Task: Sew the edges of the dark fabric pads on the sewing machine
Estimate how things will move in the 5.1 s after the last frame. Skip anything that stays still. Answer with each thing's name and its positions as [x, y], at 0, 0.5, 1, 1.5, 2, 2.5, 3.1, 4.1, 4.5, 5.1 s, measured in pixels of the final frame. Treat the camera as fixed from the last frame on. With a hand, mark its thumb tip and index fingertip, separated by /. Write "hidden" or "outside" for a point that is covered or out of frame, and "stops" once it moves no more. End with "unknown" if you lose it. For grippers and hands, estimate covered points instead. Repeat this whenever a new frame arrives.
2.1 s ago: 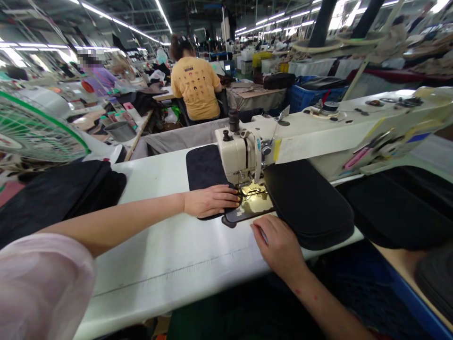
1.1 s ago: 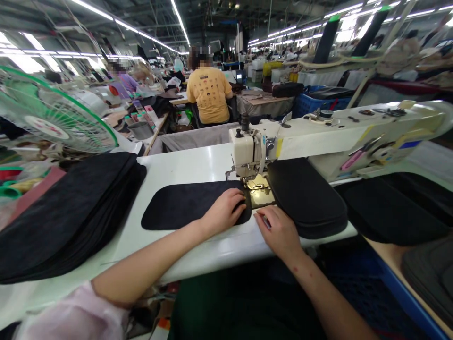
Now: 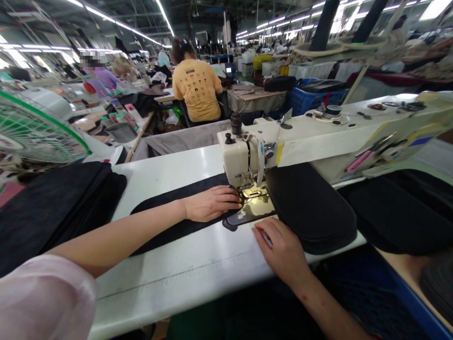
black suede-covered pad: [180, 212] [187, 272] [232, 296] [232, 266] [204, 307] [183, 317] [178, 277] [189, 286] [224, 285] [218, 305]
left hand: [225, 212]/[244, 211] [238, 211]/[245, 206] [247, 218]/[245, 204] [242, 210]/[239, 197] [237, 229]/[239, 205] [240, 235]/[241, 212] [238, 228]/[244, 207] [241, 224]/[244, 206] [247, 211]/[239, 198] [197, 276]/[195, 254]
right hand: [257, 229]/[256, 233] [257, 231]/[256, 235] [257, 241]/[249, 234] [250, 231]/[244, 224] [241, 260]/[237, 249] [235, 286]/[227, 273] [248, 257]/[244, 246] [248, 256]/[245, 244] [256, 252]/[247, 241] [253, 272]/[248, 251]

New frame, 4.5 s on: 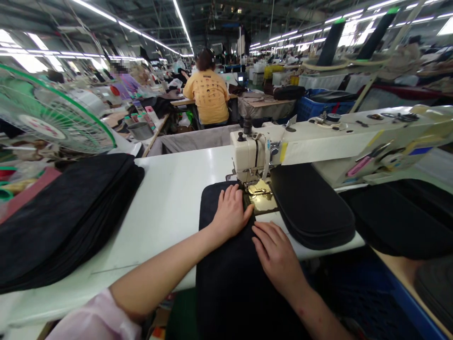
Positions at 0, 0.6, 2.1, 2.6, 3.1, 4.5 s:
black suede-covered pad: [228, 260] [226, 268] hidden [132, 170] stops
black foam pad: [311, 200] [311, 200] [311, 200] [311, 200] [319, 198] [229, 244]
left hand: [251, 206]/[244, 193] [205, 253]/[204, 236] unknown
right hand: [257, 240]/[250, 230] [254, 258]/[250, 239] [300, 222]/[299, 215] [300, 223]/[296, 215] [302, 224]/[293, 219] [333, 216]/[319, 213]

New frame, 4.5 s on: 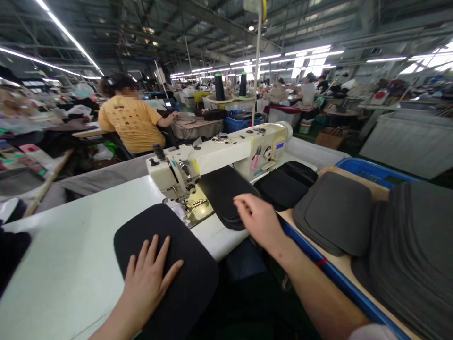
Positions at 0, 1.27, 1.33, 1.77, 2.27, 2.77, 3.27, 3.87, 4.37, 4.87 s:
black foam pad: [166, 269] [155, 238] [155, 238] [155, 238] [155, 238] [155, 238] [163, 246] [170, 254] [191, 246] [188, 248]
black suede fabric piece: [281, 187] [278, 186] [280, 181] [297, 179] [228, 251] [160, 337] [148, 284] [157, 277] [175, 264] [165, 261]
left hand: [173, 258]/[166, 236] [273, 209]/[277, 201] [279, 207]/[281, 197] [285, 183]/[285, 190] [223, 212]/[228, 208] [95, 266]/[138, 256] [122, 217]/[122, 217] [129, 225]/[130, 227] [143, 230]/[138, 233] [143, 224]/[136, 231]
right hand: [239, 204]/[234, 206] [287, 174]/[285, 177] [292, 171]/[289, 173] [326, 163]/[324, 163] [256, 309]/[260, 312] [184, 320]/[177, 327] [156, 263]/[160, 260] [180, 276]/[185, 258] [210, 275]/[217, 276] [198, 296]/[200, 291]

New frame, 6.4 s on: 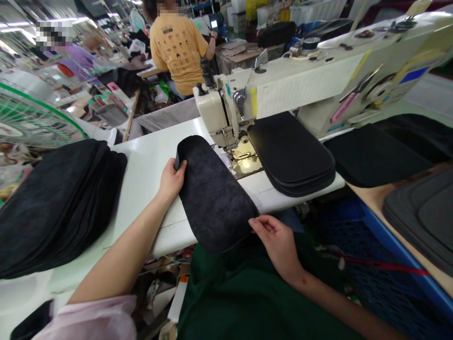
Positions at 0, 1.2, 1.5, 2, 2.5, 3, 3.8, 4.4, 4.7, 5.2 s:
black suede fabric piece: [214, 195] [214, 199] [214, 199] [214, 212] [211, 211] [209, 216] [219, 224] [216, 204] [210, 186] [205, 174]
left hand: [185, 161]/[180, 168] [188, 164]/[181, 170] [189, 164]/[181, 170] [186, 163]/[182, 168] [186, 164]/[182, 167] [193, 167]/[204, 156] [224, 173]/[229, 164] [243, 208]/[248, 192] [233, 186]/[239, 174] [231, 201]/[238, 196]
right hand: [250, 220]/[252, 226] [249, 224]/[255, 231] [249, 224]/[259, 228] [256, 233]/[247, 231] [255, 235]/[247, 235] [255, 242]/[244, 245] [269, 258]/[255, 265] [261, 238]/[248, 241] [249, 212]/[240, 215] [239, 200]/[231, 196]

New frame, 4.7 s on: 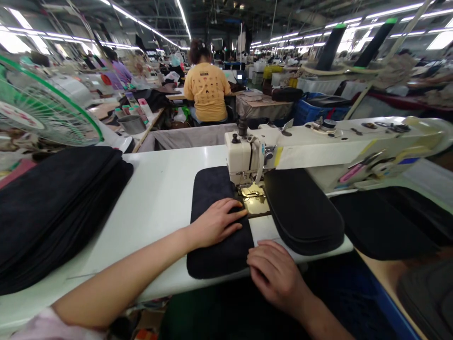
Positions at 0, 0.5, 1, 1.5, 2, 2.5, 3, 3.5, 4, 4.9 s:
black suede fabric piece: [219, 222] [217, 208] [214, 184] [209, 175] [188, 194] [181, 213] [185, 198] [181, 200] [176, 225] [223, 247]
left hand: [242, 226]/[249, 214] [238, 245]/[246, 240] [230, 213]/[240, 214] [228, 205]/[240, 206] [240, 208]/[243, 205] [242, 216]/[244, 211] [233, 210]/[243, 206] [225, 205]/[240, 205] [230, 206]/[241, 202] [227, 289]/[231, 287]
right hand: [257, 265]/[247, 267] [247, 247]/[239, 240] [240, 217]/[234, 209] [243, 232]/[241, 219] [243, 232]/[241, 220] [246, 231]/[243, 221] [245, 230]/[244, 220] [243, 230]/[242, 222] [244, 229]/[243, 222] [254, 297]/[257, 289]

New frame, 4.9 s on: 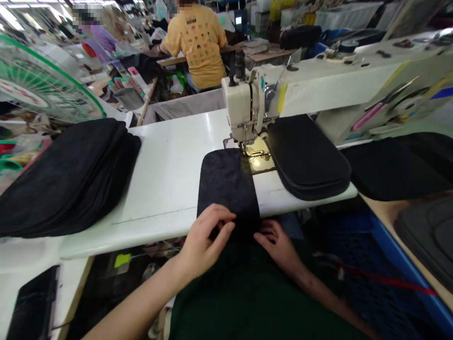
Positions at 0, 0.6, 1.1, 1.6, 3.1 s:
black suede fabric piece: [228, 196] [230, 213] [227, 229] [227, 210] [213, 138]
left hand: [232, 222]/[236, 222] [240, 265]/[248, 282] outside/[265, 337] [258, 224]/[263, 208] [233, 165]/[243, 164]
right hand: [257, 232]/[260, 228] [253, 260]/[252, 243] [272, 275]/[259, 273] [271, 260]/[257, 260] [242, 169]/[237, 162]

